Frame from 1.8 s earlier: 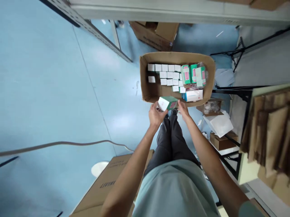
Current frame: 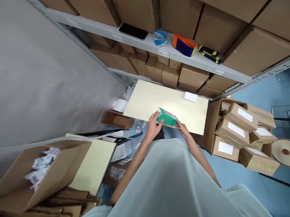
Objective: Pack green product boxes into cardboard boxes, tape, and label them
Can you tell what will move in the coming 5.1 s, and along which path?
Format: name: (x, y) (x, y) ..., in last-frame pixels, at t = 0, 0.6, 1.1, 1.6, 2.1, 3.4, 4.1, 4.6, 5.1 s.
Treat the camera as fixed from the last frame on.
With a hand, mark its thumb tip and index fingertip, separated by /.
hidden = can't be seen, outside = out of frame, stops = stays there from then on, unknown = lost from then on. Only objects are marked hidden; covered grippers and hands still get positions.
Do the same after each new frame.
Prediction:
green product box: (167, 118) (163, 110) (166, 112) (166, 113) (163, 108) (145, 104) (144, 101) stops
left hand: (162, 119)/(161, 112) (161, 114)/(163, 110) (165, 118)/(164, 107) (163, 123)/(157, 115) (154, 108)/(155, 109) (134, 115)/(141, 112) (137, 113)/(135, 107) (134, 114)/(140, 111) (137, 113)/(136, 107)
right hand: (176, 119)/(175, 124) (167, 114)/(170, 114) (163, 111)/(167, 108) (166, 117)/(165, 106) (168, 101)/(172, 100) (148, 97)/(158, 89) (144, 100)/(157, 92) (147, 101)/(155, 95) (143, 101)/(154, 96)

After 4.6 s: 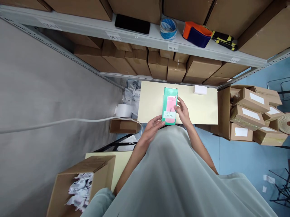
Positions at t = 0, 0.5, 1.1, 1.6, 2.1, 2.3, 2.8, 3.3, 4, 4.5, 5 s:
green product box: (170, 106) (168, 104) (165, 106) (165, 104) (166, 105) (163, 103) (169, 101) (172, 100) (175, 103) (174, 110) (175, 103)
left hand: (166, 122)/(165, 116) (166, 120)/(159, 112) (161, 121)/(159, 115) (162, 118)/(157, 111) (161, 119)/(160, 113) (163, 117)/(159, 112) (167, 113)/(164, 109) (174, 112)/(167, 107) (173, 115)/(168, 105) (168, 112)/(166, 102) (171, 115)/(165, 100)
right hand: (174, 105)/(175, 96) (168, 106)/(174, 98) (168, 107)/(170, 99) (166, 107)/(172, 101) (167, 107)/(170, 100) (167, 106)/(172, 99) (172, 103)/(175, 98) (176, 99)/(178, 95) (180, 104)/(179, 96) (178, 113)/(177, 99) (186, 99)/(185, 91)

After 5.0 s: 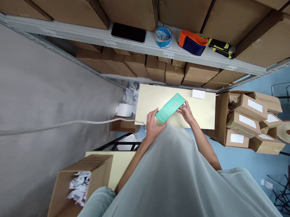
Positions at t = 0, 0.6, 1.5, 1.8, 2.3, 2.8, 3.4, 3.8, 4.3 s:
green product box: (170, 108) (161, 107) (141, 94) (145, 95) stops
left hand: (165, 122)/(158, 108) (161, 120)/(155, 111) (141, 102)/(138, 100) (133, 108)/(133, 106) (124, 162)/(125, 159) outside outside outside outside
right hand: (179, 107)/(180, 98) (165, 104)/(168, 96) (140, 104)/(141, 101) (142, 109)/(146, 109) (146, 134)/(148, 131) (134, 199)/(136, 193) outside outside outside

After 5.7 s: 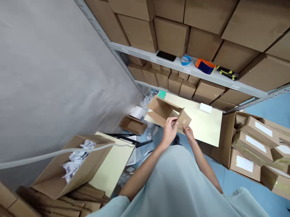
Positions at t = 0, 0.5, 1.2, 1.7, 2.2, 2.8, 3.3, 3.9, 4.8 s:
small brown cardboard box: (169, 113) (182, 107) (180, 109) (182, 106) (184, 107) (186, 107) (185, 110) (186, 107) (189, 114)
left hand: (177, 122)/(178, 119) (196, 123)/(196, 113) (169, 100)/(169, 100) (169, 103)/(168, 103) (171, 107)/(170, 105) (179, 114)/(178, 106) (177, 118)/(178, 110) (178, 107)/(175, 97) (182, 107)/(180, 105)
right hand: (182, 125)/(183, 125) (198, 116)/(194, 116) (190, 117)/(190, 121) (197, 108)/(199, 109) (199, 101)/(201, 100) (196, 105)/(199, 101) (195, 107)/(205, 99) (199, 108)/(197, 108) (200, 112)/(201, 111)

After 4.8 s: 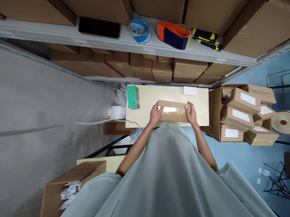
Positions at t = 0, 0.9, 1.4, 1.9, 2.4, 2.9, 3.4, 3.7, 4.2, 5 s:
small brown cardboard box: (174, 112) (168, 111) (166, 109) stops
orange and blue tape dispenser: (174, 35) (174, 35) (174, 35) (174, 35) (174, 35) (174, 35) (172, 34) (173, 36) (170, 99) (164, 116)
left hand: (163, 105)/(160, 101) (158, 105)/(156, 103) (161, 108)/(152, 100) (162, 109)/(153, 100) (159, 106)/(153, 99) (157, 93)/(146, 82) (173, 53)/(171, 37) (173, 66)/(170, 53) (153, 101)/(150, 92) (151, 116)/(153, 113)
right hand: (186, 106)/(187, 102) (179, 106)/(179, 103) (177, 103)/(177, 100) (174, 105)/(178, 100) (174, 105)/(178, 100) (174, 89)/(178, 81) (171, 44)/(177, 36) (171, 44)/(177, 38) (169, 105)/(172, 102) (164, 123)/(168, 118)

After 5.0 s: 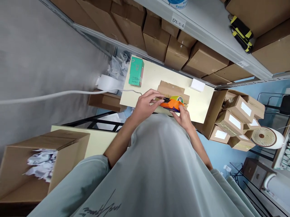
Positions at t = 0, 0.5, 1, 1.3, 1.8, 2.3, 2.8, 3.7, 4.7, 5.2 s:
orange and blue tape dispenser: (173, 104) (169, 108) (174, 108) (172, 100) (174, 100) (172, 98) (172, 99) (184, 101) (204, 108) hidden
left hand: (164, 100)/(165, 98) (156, 102)/(156, 104) (155, 98)/(154, 100) (156, 94)/(155, 96) (152, 94)/(150, 95) (153, 92)/(152, 93) unknown
right hand: (170, 111)/(173, 108) (168, 114)/(172, 111) (174, 114)/(180, 112) (171, 107)/(177, 106) (174, 107)/(180, 106) (171, 102)/(177, 102) (171, 104)/(178, 103) (182, 107)/(187, 107) (203, 112)/(203, 110) unknown

